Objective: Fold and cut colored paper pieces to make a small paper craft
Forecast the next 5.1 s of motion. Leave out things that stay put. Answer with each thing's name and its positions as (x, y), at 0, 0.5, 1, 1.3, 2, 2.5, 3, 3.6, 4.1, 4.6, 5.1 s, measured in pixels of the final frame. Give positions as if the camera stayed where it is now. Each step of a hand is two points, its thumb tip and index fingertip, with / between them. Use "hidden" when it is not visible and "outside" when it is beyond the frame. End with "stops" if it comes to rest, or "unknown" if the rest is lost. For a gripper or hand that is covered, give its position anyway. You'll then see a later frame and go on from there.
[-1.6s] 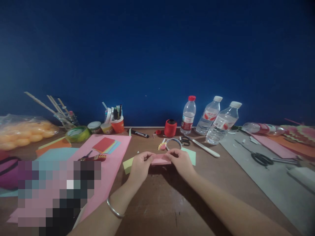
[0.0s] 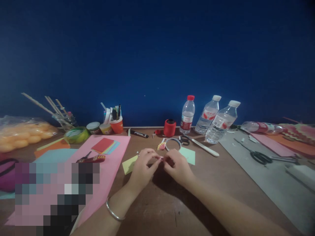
pink folded paper: (161, 158) (163, 162) (157, 156) (160, 163) (160, 162) (159, 160) (159, 160) (158, 154) (161, 164) (161, 169) (160, 161)
left hand: (160, 160)/(161, 160) (159, 162)/(160, 164) (149, 153)/(149, 156) (156, 158)/(157, 158) (152, 155)/(152, 151) (155, 156)/(156, 153) (154, 155)/(154, 158) (159, 157)/(160, 160) (161, 159)/(160, 167) (160, 162)/(161, 166) (154, 155)/(155, 158)
right hand: (167, 162)/(166, 164) (166, 163)/(166, 164) (172, 152)/(170, 151) (164, 159)/(163, 162) (165, 157)/(164, 159) (165, 158)/(163, 156) (166, 156)/(165, 159) (163, 168)/(160, 165) (162, 160)/(161, 157) (164, 159)/(164, 163) (166, 155)/(167, 158)

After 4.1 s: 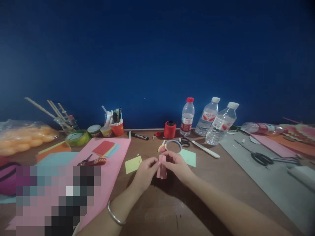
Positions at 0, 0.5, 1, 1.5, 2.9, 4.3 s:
pink folded paper: (162, 167) (162, 171) (160, 163) (158, 162) (160, 156) (162, 161)
left hand: (161, 162)/(161, 170) (161, 164)/(161, 168) (155, 157)/(156, 160) (152, 157)/(153, 155) (156, 158)/(157, 156) (159, 161)/(160, 162)
right hand: (163, 162)/(162, 159) (165, 161)/(165, 165) (167, 157)/(168, 160) (166, 159)/(163, 157) (166, 157)/(163, 155) (164, 161)/(163, 162)

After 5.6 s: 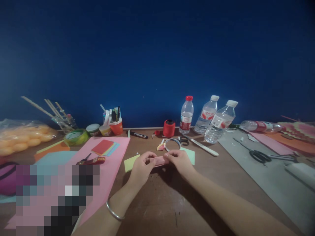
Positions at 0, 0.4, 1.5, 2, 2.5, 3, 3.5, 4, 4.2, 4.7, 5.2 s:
right hand: (166, 155)/(166, 159) (162, 161)/(162, 163) (167, 153)/(166, 158) (165, 156)/(163, 157) (165, 160)/(161, 160) (165, 161)/(161, 163) (163, 159)/(163, 160) (163, 160)/(162, 162) (165, 159)/(163, 159) (164, 159)/(165, 161) (166, 156)/(165, 159)

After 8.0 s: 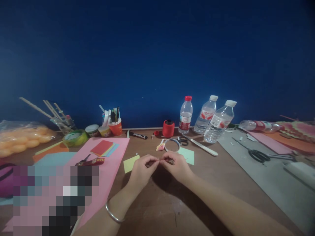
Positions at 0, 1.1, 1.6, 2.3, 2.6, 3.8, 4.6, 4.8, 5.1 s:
left hand: (159, 162)/(159, 164) (153, 161)/(157, 154) (156, 162)/(158, 160) (160, 163)/(160, 161) (158, 162)/(157, 160) (158, 160)/(159, 160) (160, 163)/(160, 160) (160, 163)/(161, 161) (161, 163)/(160, 163)
right hand: (162, 162)/(162, 163) (167, 157)/(165, 160) (163, 162)/(162, 162) (166, 163)/(162, 165) (162, 165)/(161, 159) (163, 160)/(163, 162) stops

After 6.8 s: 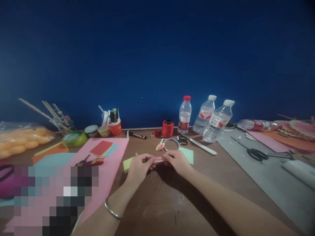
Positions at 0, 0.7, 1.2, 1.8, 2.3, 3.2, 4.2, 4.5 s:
left hand: (155, 157)/(156, 160) (152, 156)/(153, 155) (152, 158)/(154, 157) (156, 159)/(156, 157) (157, 158)/(157, 160) (156, 159)/(157, 161) (160, 162)/(161, 167) (160, 162)/(161, 168)
right hand: (164, 156)/(165, 163) (163, 157)/(161, 157) (164, 158)/(161, 157) (162, 159)/(161, 156) (164, 157)/(162, 158) (163, 156)/(163, 154) (163, 154)/(162, 163) (163, 158)/(162, 163)

